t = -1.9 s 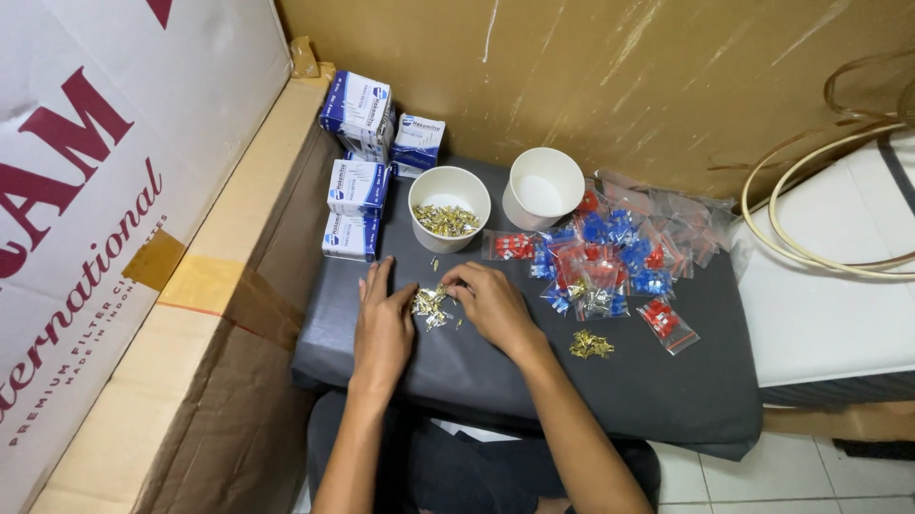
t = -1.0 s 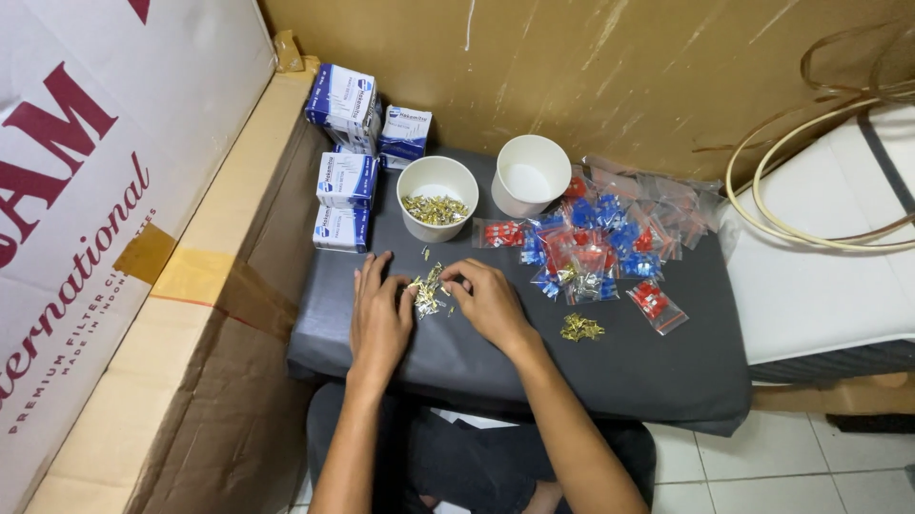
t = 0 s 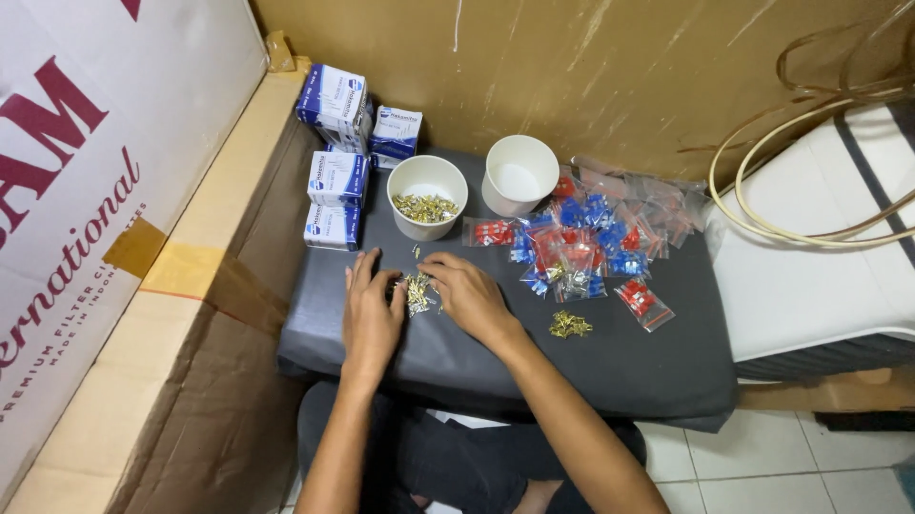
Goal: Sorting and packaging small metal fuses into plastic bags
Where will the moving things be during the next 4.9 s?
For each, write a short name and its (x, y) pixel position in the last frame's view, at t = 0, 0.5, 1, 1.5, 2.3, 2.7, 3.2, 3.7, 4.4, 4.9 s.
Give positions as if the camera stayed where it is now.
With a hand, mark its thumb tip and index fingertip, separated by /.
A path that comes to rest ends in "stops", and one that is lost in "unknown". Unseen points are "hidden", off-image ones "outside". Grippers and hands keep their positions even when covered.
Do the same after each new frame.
small clear zip bag: hidden hidden hidden hidden hidden hidden hidden (668, 218) (679, 244) (617, 318)
left hand: (405, 289)/(400, 281) (399, 281)/(400, 284) (408, 278)/(405, 282) (537, 307)/(534, 309) (570, 319)/(568, 309) (604, 326)/(596, 303) (654, 279)/(654, 252) (663, 240)/(671, 215) (668, 254)/(672, 253) (606, 322)/(618, 324)
right hand: (434, 282)/(419, 271) (431, 277)/(428, 276) (444, 282)/(437, 277) (571, 304)/(566, 293) (603, 323)/(598, 312) (625, 327)/(627, 312) (682, 269)/(686, 249) (683, 244)/(675, 216) (686, 253)/(695, 234) (622, 327)/(624, 306)

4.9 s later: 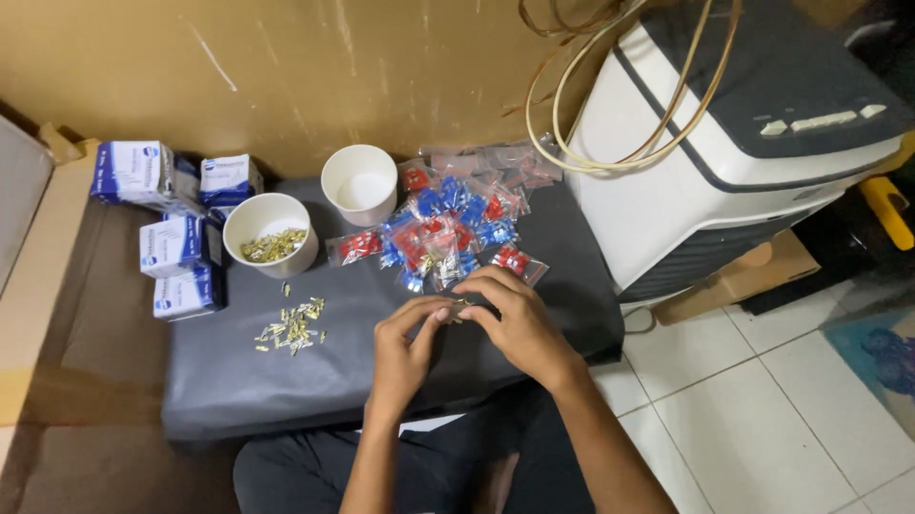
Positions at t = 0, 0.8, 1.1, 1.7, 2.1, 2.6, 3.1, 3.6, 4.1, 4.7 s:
small clear zip bag: (455, 304) (435, 309) (439, 307) (437, 260) (430, 266) (437, 273) stops
left hand: (446, 311)/(457, 309) (438, 323)/(440, 295) (443, 317)/(443, 293) (433, 276)/(428, 250) (431, 280)/(427, 259) (435, 285)/(432, 266) (435, 283)/(434, 267) (434, 282)/(433, 265) (436, 284)/(435, 264) (443, 290)/(439, 270)
right hand: (462, 311)/(455, 291) (446, 327)/(442, 329) (448, 328)/(431, 308) (452, 289)/(440, 266) (461, 309)/(456, 301) (461, 296)/(455, 295) (461, 296)/(455, 289) (465, 288)/(461, 281) (452, 273)/(450, 269) (453, 275)/(452, 271)

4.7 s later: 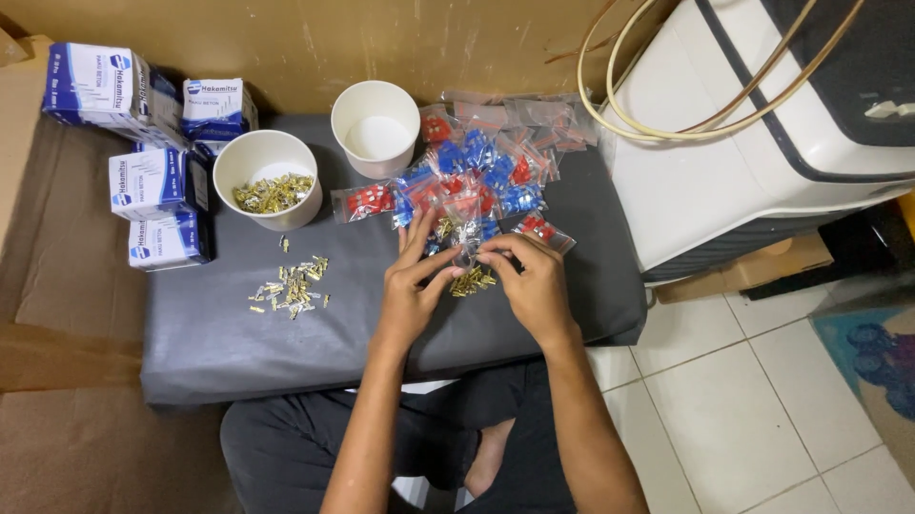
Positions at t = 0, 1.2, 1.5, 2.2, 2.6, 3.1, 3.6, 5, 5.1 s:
small clear zip bag: (466, 248) (456, 245) (459, 244) (453, 241) (458, 242) (441, 235) (440, 235) (449, 238) (450, 240)
left hand: (465, 269)/(462, 247) (453, 257)/(451, 239) (454, 258)/(451, 238) (454, 258)/(450, 238) (449, 256)/(446, 235) (433, 246)/(428, 228) (434, 247)/(428, 228) (441, 250)/(438, 230) (444, 253)/(441, 233)
right hand: (481, 254)/(480, 250) (495, 283)/(492, 279) (482, 263)/(479, 259) (468, 241)/(462, 243) (491, 241)/(480, 236) (464, 292)/(457, 262) (467, 288)/(461, 263) (478, 260)/(474, 259) (471, 243)/(469, 243)

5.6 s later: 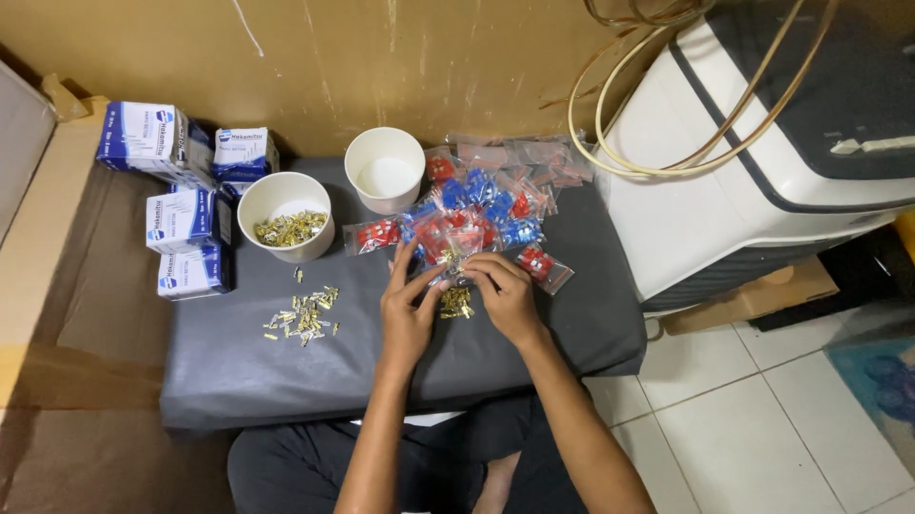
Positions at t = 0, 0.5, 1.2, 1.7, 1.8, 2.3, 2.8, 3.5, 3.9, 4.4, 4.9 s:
right hand: (468, 268)/(463, 271) (471, 284)/(463, 274) (456, 311)/(453, 297) (458, 296)/(452, 296) (458, 294)/(452, 295) (451, 305)/(449, 298) (462, 277)/(460, 276) (471, 267)/(472, 268) (463, 274)/(463, 273) (497, 269)/(477, 286) (462, 288)/(467, 297)

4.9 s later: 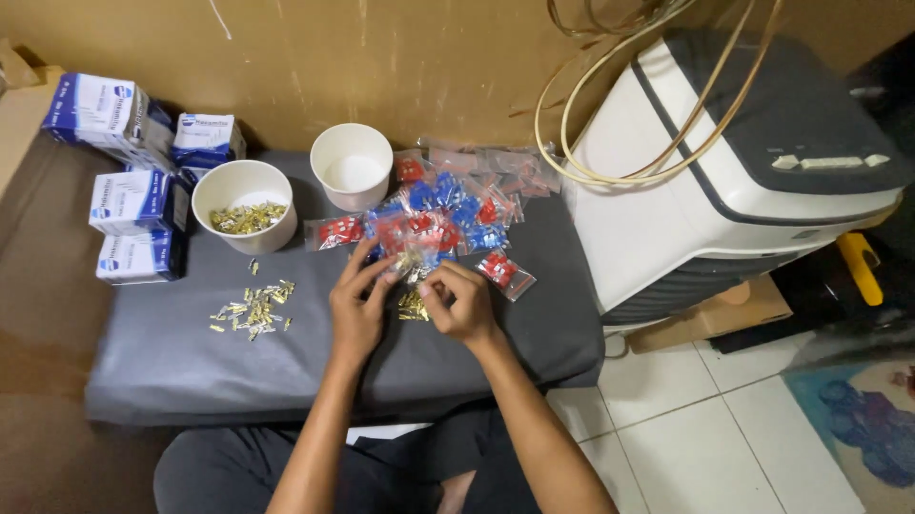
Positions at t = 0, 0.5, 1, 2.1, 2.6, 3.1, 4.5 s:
left hand: (398, 276)/(398, 259) (392, 271)/(392, 255) (388, 267)/(390, 253) (400, 272)/(401, 258) (394, 271)/(399, 257) (397, 270)/(399, 255) (413, 285)/(415, 269)
right hand: (422, 286)/(427, 295) (416, 315)/(409, 295) (415, 300)/(412, 298) (406, 307)/(407, 300) (400, 310)/(409, 303) (399, 301)/(410, 303) (439, 264)/(431, 264)

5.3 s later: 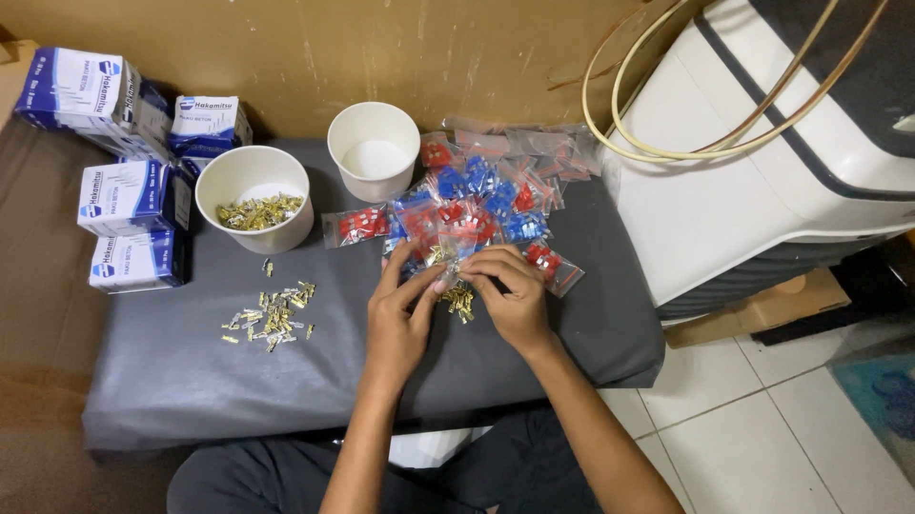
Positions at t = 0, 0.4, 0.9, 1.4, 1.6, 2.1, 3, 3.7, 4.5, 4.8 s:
left hand: (446, 282)/(448, 264) (445, 282)/(447, 261) (436, 277)/(438, 258) (436, 277)/(437, 259) (436, 276)/(436, 258) (439, 282)/(441, 263) (439, 283)/(443, 265) (441, 293)/(443, 272) (427, 284)/(429, 265) (431, 287)/(431, 267)
right hand: (461, 269)/(463, 270) (463, 268)/(455, 260) (447, 305)/(447, 288) (448, 292)/(448, 291) (447, 288)/(447, 288) (460, 268)/(456, 269) (460, 271)/(459, 272) (466, 283)/(461, 277) (451, 303)/(450, 290) (452, 303)/(448, 294)

